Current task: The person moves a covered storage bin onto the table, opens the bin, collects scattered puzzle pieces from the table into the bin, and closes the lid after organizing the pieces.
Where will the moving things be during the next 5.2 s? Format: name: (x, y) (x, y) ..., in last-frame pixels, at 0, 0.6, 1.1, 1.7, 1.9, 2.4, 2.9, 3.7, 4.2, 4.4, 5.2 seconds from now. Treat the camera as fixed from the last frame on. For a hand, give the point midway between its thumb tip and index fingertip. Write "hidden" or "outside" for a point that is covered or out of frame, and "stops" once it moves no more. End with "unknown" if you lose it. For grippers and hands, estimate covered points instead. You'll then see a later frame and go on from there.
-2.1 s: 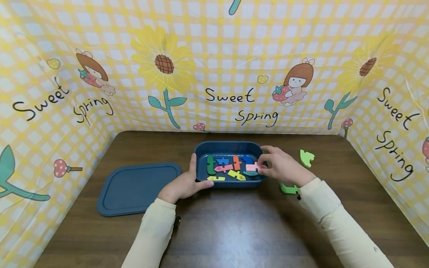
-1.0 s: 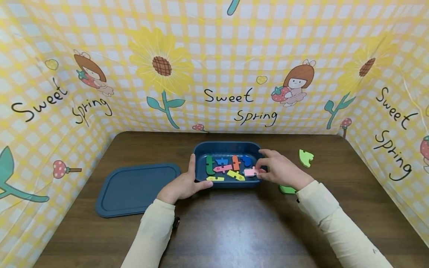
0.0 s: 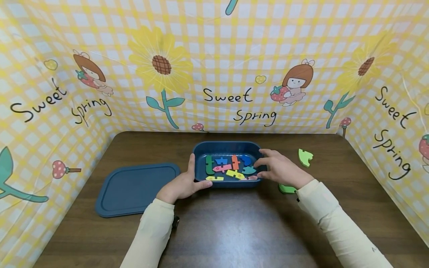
long green puzzle piece: (288, 189) (288, 189) (292, 189) (291, 189) (288, 188) (284, 179) (281, 176) (273, 166) (263, 161) (260, 159) (246, 154)
right hand: (249, 171) (276, 172) (294, 192) (292, 192) (289, 190) (285, 181) (283, 177) (276, 168) (265, 162) (262, 161) (249, 155)

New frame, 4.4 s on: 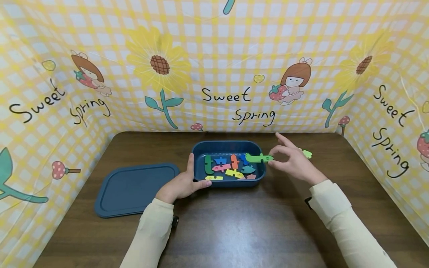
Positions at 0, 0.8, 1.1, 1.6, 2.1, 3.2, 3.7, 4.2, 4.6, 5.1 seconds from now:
long green puzzle piece: (259, 159) (245, 154) (242, 153) (237, 153) (238, 154) (240, 161) stops
wide lime green puzzle piece: (307, 154) (307, 154) (307, 154) (307, 154) (307, 154) (307, 154) (307, 154) (304, 155) (300, 155) (292, 152)
right hand: (262, 160) (248, 155) unknown

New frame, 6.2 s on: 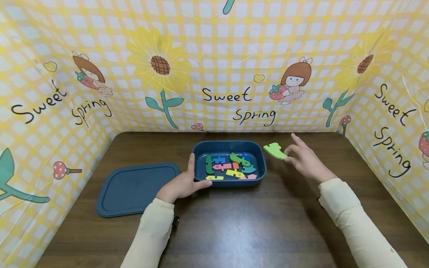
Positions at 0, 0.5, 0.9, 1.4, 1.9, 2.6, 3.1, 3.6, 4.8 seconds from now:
wide lime green puzzle piece: (275, 151) (266, 150) (256, 153) (243, 154) (235, 157) (226, 162) (224, 163) (219, 169) (219, 171)
left hand: (195, 166) (195, 166) (195, 166) (195, 166) (194, 166) (194, 166) (195, 166) (194, 166) (172, 172)
right hand: (277, 158) (269, 156) (259, 157) (247, 159) (239, 161) (229, 166) (227, 167) (221, 165) (212, 171)

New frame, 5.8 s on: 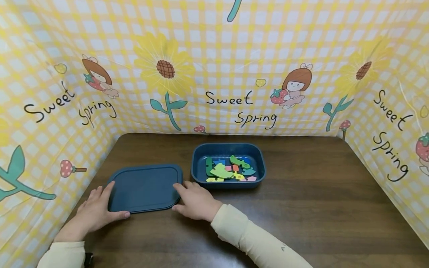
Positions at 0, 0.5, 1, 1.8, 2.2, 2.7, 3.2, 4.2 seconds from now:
blue bin lid: (144, 188) (145, 189) (145, 188) (134, 179) (142, 168) (171, 161) (202, 157) hidden
left hand: (117, 194) (114, 196) (116, 195) (103, 189) (111, 179) (139, 169) (171, 166) unknown
right hand: (166, 195) (160, 197) (159, 191) (151, 179) (160, 170) (188, 162) (219, 160) unknown

